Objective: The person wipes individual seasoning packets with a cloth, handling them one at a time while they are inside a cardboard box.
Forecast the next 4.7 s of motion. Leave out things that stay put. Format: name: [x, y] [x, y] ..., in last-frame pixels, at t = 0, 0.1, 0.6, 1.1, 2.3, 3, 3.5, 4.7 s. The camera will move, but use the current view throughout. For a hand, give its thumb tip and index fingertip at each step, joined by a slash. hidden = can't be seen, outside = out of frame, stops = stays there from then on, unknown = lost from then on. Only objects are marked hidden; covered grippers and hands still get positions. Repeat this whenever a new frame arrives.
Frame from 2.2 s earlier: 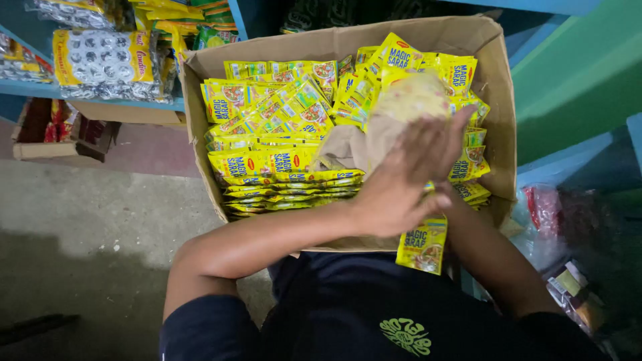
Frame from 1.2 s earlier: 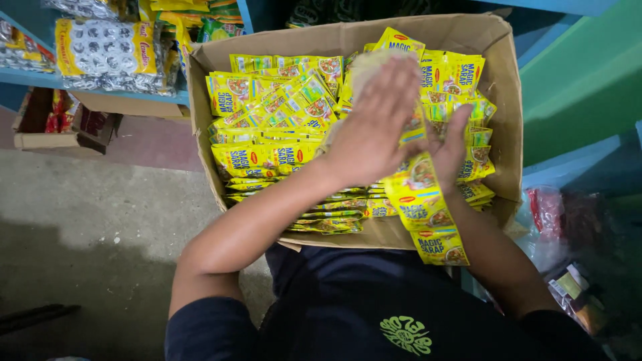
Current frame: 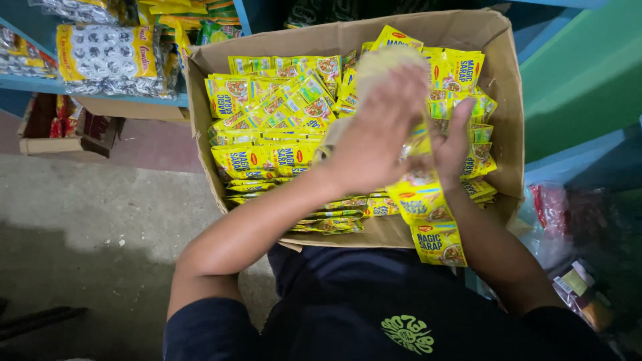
beige and yellow wiping cloth: [369, 90] [349, 85] [385, 105] [394, 129] [370, 169] [361, 155] [364, 159] [389, 128]
strip of yellow Magic Sarap packets: [416, 170] [403, 160] [421, 165] [435, 167] [498, 126] [434, 112] [499, 119] [417, 141]
left hand: [429, 162]/[423, 87] [412, 135]/[394, 63] [433, 186]/[434, 125] [449, 222]/[454, 145] [445, 260]/[456, 232] [431, 192]/[424, 166] [426, 236]/[446, 206] [455, 217]/[462, 138]
right hand: [466, 114]/[460, 92] [462, 116]/[433, 92] [462, 112]/[457, 91] [503, 104]/[457, 86] [519, 88]/[509, 67] [460, 92]/[419, 90] [536, 79]/[510, 40] [497, 99]/[442, 85]

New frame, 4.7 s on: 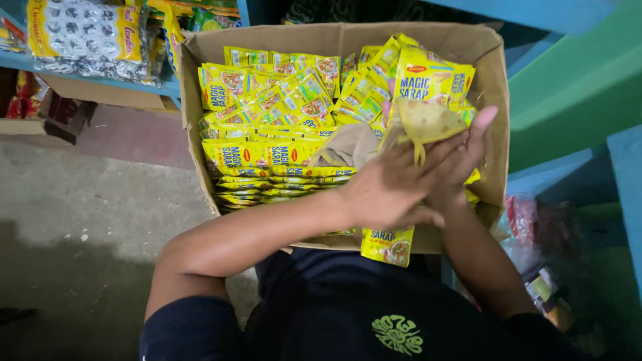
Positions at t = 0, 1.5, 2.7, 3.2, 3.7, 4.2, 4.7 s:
beige and yellow wiping cloth: [391, 135] [384, 108] [390, 123] [374, 113] [364, 88] [338, 138] [375, 179]
strip of yellow Magic Sarap packets: [413, 150] [399, 150] [406, 148] [403, 158] [397, 147] [398, 138] [440, 146]
left hand: [448, 226]/[461, 150] outside/[536, 311] [435, 198]/[458, 144] [424, 173]/[431, 119] [416, 138]/[418, 74] [410, 116]/[395, 87] [433, 197]/[439, 186]
right hand: [491, 117]/[442, 98] [402, 126]/[416, 87] [483, 113]/[442, 104] [470, 115]/[416, 99] [463, 106]/[411, 84] [466, 116]/[424, 86] [499, 103]/[429, 68]

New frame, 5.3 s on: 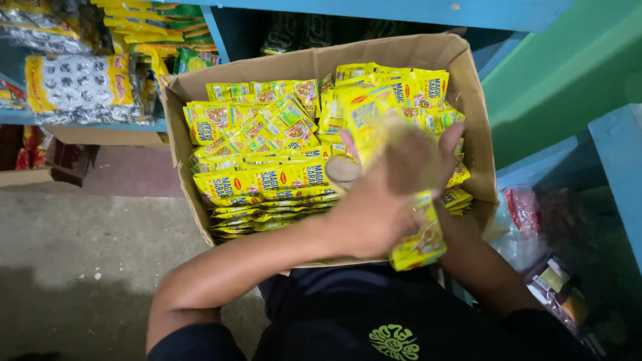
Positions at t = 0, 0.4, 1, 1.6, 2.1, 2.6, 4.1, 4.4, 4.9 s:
beige and yellow wiping cloth: [386, 155] [361, 115] [351, 111] [360, 113] [384, 167] [372, 119] [389, 128] [380, 105] [408, 159]
strip of yellow Magic Sarap packets: [393, 160] [390, 173] [382, 168] [389, 169] [388, 168] [395, 165] [400, 174] [398, 170] [407, 187]
left hand: [426, 210]/[427, 147] [391, 134]/[387, 87] [370, 123]/[366, 85] [378, 118]/[378, 81] [402, 172]/[409, 167] [379, 124]/[379, 77] [391, 152]/[401, 114] [380, 127]/[395, 108] [404, 176]/[422, 170]
right hand: [456, 129]/[418, 104] [447, 137]/[382, 121] [395, 144]/[429, 122] [428, 116]/[409, 113] [409, 135]/[390, 120] [445, 120]/[390, 103] [451, 119]/[403, 107] [456, 119]/[405, 97] [410, 125]/[421, 103]

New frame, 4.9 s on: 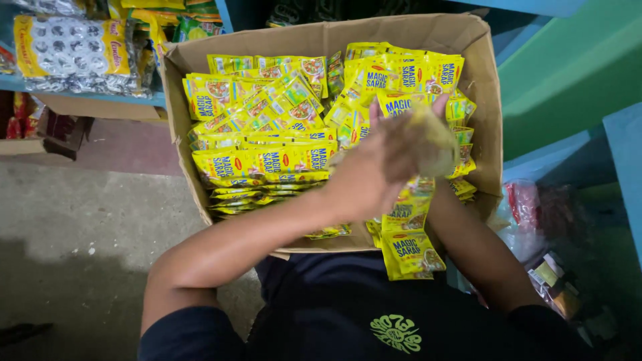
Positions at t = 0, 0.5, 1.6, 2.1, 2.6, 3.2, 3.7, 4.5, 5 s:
beige and yellow wiping cloth: [416, 145] [406, 180] [400, 116] [422, 155] [389, 96] [386, 91] [417, 135] [389, 102] [388, 106]
strip of yellow Magic Sarap packets: [409, 175] [415, 150] [410, 168] [428, 155] [395, 161] [393, 161] [404, 171] [392, 167] [394, 167]
left hand: [411, 163]/[431, 157] [436, 197]/[446, 193] [397, 147]/[409, 109] [416, 187]/[439, 154] [395, 122]/[392, 70] [389, 118]/[383, 62] [409, 155]/[423, 124] [395, 126]/[384, 78] [388, 126]/[377, 79]
right hand: [416, 111]/[429, 89] [471, 100]/[390, 84] [433, 119]/[446, 93] [482, 81]/[427, 50] [457, 120]/[403, 101] [462, 117]/[424, 97] [469, 102]/[444, 118] [450, 114]/[413, 93] [449, 111]/[437, 95]

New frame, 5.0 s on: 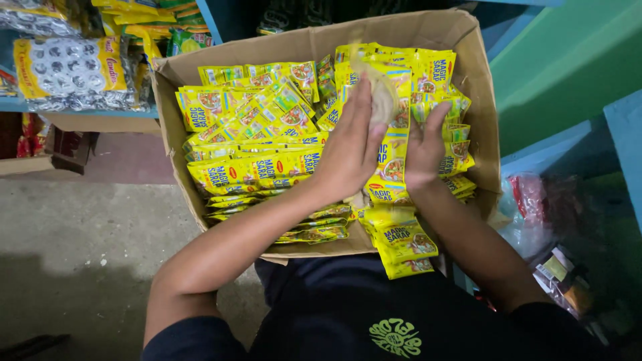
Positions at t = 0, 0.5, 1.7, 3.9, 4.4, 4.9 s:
beige and yellow wiping cloth: [379, 105] [387, 167] [348, 76] [275, 170] [328, 104] [336, 106]
strip of yellow Magic Sarap packets: [391, 165] [425, 159] [386, 171] hidden [365, 159] [375, 149]
left hand: [381, 125]/[367, 78] [396, 189]/[405, 154] [336, 94]/[325, 54] [332, 161]/[332, 133] [415, 95]/[400, 13] [412, 76]/[409, 17]
right hand: [443, 107]/[432, 90] [473, 80]/[427, 62] [385, 119]/[384, 83] unknown

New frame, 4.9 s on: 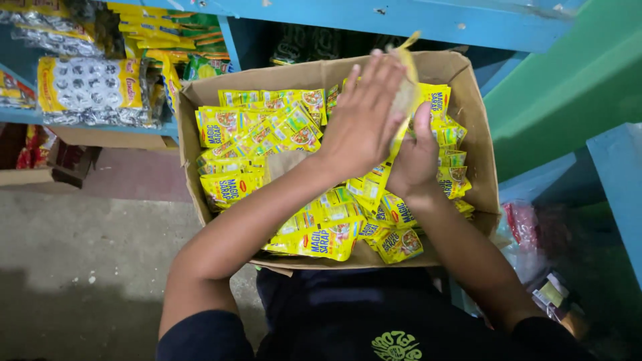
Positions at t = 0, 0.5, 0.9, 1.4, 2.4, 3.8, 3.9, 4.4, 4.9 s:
beige and yellow wiping cloth: [336, 140] [338, 165] [341, 161] [336, 160] [329, 173] [333, 171] [333, 170] [323, 163] [328, 148]
strip of yellow Magic Sarap packets: [371, 180] [393, 166] [398, 165] [390, 182] [413, 156] [401, 126] [395, 125] [402, 141] [386, 149]
left hand: [405, 117]/[402, 68] [417, 180]/[431, 135] [406, 165]/[418, 121] [415, 155]/[420, 101] [401, 165]/[396, 141] [422, 191]/[429, 141] [427, 197]/[432, 139] [402, 165]/[408, 129] [373, 118]/[362, 71]
right hand: [424, 109]/[395, 89] [459, 91]/[408, 69] [453, 93]/[408, 68] [435, 100]/[393, 75] [469, 92]/[437, 59] [461, 115]/[406, 90] [434, 139]/[408, 120] [473, 98]/[407, 73] [448, 109]/[402, 85]

